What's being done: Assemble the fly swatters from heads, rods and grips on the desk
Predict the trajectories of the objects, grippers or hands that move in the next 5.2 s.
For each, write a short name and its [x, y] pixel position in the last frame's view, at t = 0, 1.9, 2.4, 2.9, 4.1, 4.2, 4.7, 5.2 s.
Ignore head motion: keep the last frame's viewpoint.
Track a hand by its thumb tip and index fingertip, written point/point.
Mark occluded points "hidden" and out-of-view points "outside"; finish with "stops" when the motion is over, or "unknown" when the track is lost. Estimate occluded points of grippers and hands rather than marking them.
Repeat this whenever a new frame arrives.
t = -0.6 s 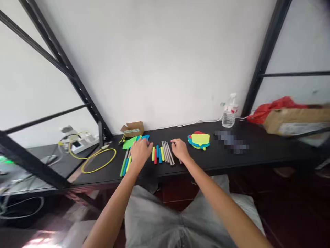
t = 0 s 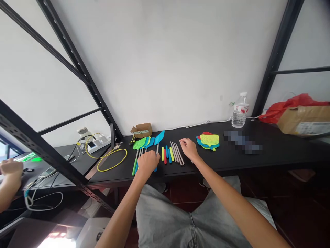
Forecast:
blue swatter head: [159, 137] [165, 119] [189, 123] [203, 139] stops
metal rod: [157, 149] [196, 160] [187, 158] hidden hidden hidden [184, 156] [184, 156]
blue grip: [156, 167] [160, 155] stops
blue swatter head: [151, 141] [151, 141] [151, 141] [151, 141] [184, 119] [181, 119] [192, 113] [175, 126]
metal rod: hidden [146, 152] [146, 152] [146, 152] [181, 139] [179, 139] [184, 135] [191, 154]
blue grip: hidden [144, 164] [144, 164] [144, 164] [179, 151] [179, 148] [178, 170] [154, 156]
left hand: [156, 154]/[154, 160] [176, 123]/[178, 128] [196, 130]/[187, 126] [194, 136]/[187, 134] [182, 141]/[182, 150] [179, 142]/[179, 151] [173, 158]/[173, 168] [159, 156]/[156, 152]
right hand: [182, 142]/[179, 142] [183, 140]/[186, 148] [182, 144]/[180, 144] unknown

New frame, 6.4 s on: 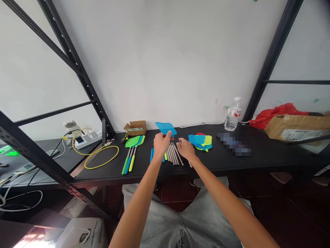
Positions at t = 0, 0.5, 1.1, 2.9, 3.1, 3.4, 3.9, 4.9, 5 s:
blue swatter head: [166, 128] [208, 139] [208, 139] [208, 139] [208, 139] [208, 139] [208, 139] hidden hidden
metal rod: [187, 160] [183, 165] [182, 156] [179, 155] [179, 155] hidden hidden hidden hidden
yellow swatter head: [141, 140] [141, 140] [141, 140] [190, 108] [182, 113] [170, 124] [130, 126] [201, 138] [201, 138]
metal rod: [135, 151] [135, 151] [136, 150] [180, 131] [190, 142] [186, 153] [185, 176] [183, 160] [183, 159]
yellow grip: [131, 163] [131, 163] hidden [162, 166] [160, 161] [156, 155] [165, 152] hidden hidden
left hand: [171, 132]/[173, 140] [196, 133]/[192, 139] [141, 158]/[133, 159] [161, 147]/[164, 156] unknown
right hand: [178, 144]/[178, 141] [177, 146]/[175, 144] [179, 146]/[176, 145] [182, 115]/[180, 124] [183, 122]/[182, 125] [174, 133]/[174, 140] [172, 150]/[171, 159] [178, 146]/[175, 143] [179, 146]/[175, 143]

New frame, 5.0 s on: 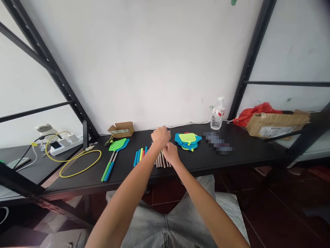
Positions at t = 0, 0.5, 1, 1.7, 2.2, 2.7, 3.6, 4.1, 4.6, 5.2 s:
yellow grip: hidden [164, 150] [150, 154] [130, 160] stops
green swatter head: [118, 144] [118, 144] [118, 144] [118, 144] [123, 126] [165, 119] [158, 129] [160, 127] [180, 127] [182, 131]
metal rod: [112, 156] [112, 156] [114, 156] [116, 156] [118, 142] [161, 141] [173, 158] [171, 162] [171, 159] [172, 157]
green grip: [106, 172] [106, 172] [105, 174] [103, 178] hidden hidden hidden [133, 158] stops
left hand: [172, 133]/[168, 135] [164, 144]/[162, 142] unknown
right hand: [166, 147]/[162, 144] [169, 147]/[164, 143] [167, 147]/[164, 140] [168, 145]/[166, 141] [168, 143]/[165, 141] [164, 129]/[163, 135] [160, 136]/[162, 143] [163, 139]/[164, 147] unknown

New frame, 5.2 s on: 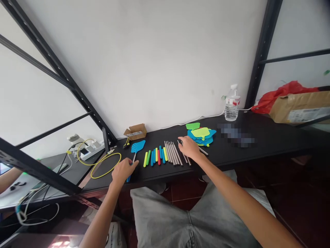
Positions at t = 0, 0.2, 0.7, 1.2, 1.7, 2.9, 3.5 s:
metal rod: [203, 150] [191, 143] hidden hidden hidden hidden hidden
blue swatter head: [138, 146] [138, 146] [143, 132] [170, 120] [168, 126] [158, 133] [197, 131]
metal rod: [135, 157] [135, 158] [141, 148] [172, 138] [190, 150] [183, 148] hidden
blue grip: [129, 177] hidden hidden hidden [138, 155] [143, 161] [143, 161]
left hand: [137, 160]/[133, 163] [134, 164]/[132, 167] [141, 156]/[141, 157] [174, 148]/[178, 153] [142, 154]/[140, 153] [166, 136]/[166, 140] [200, 133]/[193, 129]
right hand: [181, 144]/[179, 138] [187, 143]/[187, 140] [173, 151]/[172, 148] [172, 133]/[171, 140] [179, 134]/[176, 137] [182, 141]/[182, 143] [182, 147]/[183, 146]

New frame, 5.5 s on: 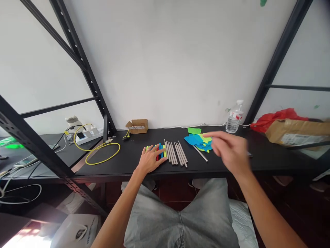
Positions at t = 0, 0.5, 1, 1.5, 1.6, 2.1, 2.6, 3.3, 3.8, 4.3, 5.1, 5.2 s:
yellow grip: [165, 152] [165, 152] [165, 152] [165, 152] [161, 149] [153, 145] [151, 144] [156, 146] [160, 146] [160, 146] [163, 146] [163, 146]
metal rod: [166, 148] [166, 148] [166, 148] [164, 145] [165, 144] [166, 141] [169, 138] [183, 144] [184, 145] stops
left hand: [166, 158]/[166, 150] [164, 157]/[164, 150] [163, 158]/[163, 150] [161, 155]/[160, 156] [159, 153]/[159, 155] [147, 148]/[148, 148] [143, 149]/[145, 146] [149, 147]/[151, 146] [152, 147]/[155, 146] [152, 147]/[155, 145] [154, 146]/[157, 146] [154, 146]/[158, 148]
right hand: [208, 139]/[201, 137] [193, 142]/[194, 138] [182, 151]/[181, 149] [167, 144]/[168, 145] [165, 144]/[166, 143] [164, 146]/[163, 142] [174, 134]/[174, 136] [184, 143]/[183, 143] [186, 144]/[185, 145] stops

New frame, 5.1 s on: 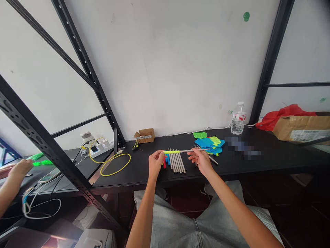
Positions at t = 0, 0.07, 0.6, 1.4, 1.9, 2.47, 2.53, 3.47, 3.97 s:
yellow swatter head: [215, 141] [215, 141] [215, 141] [215, 141] [215, 141] [213, 139] [214, 140] [214, 129] [215, 123]
yellow grip: [172, 152] [172, 152] [177, 154] [179, 156] [176, 157] [170, 153] stops
metal rod: [193, 150] [193, 150] [196, 151] [196, 151] [191, 153] [181, 144] stops
left hand: [163, 152]/[166, 153] [164, 152]/[167, 154] [169, 155]/[170, 161] [173, 159]/[172, 159] [174, 158]/[175, 158] [169, 155]/[170, 157] stops
right hand: [193, 149]/[192, 151] [193, 149]/[191, 151] [191, 150]/[189, 152] [190, 150]/[193, 160] [184, 154]/[182, 156] [211, 138]/[214, 137] [215, 140]/[219, 138] unknown

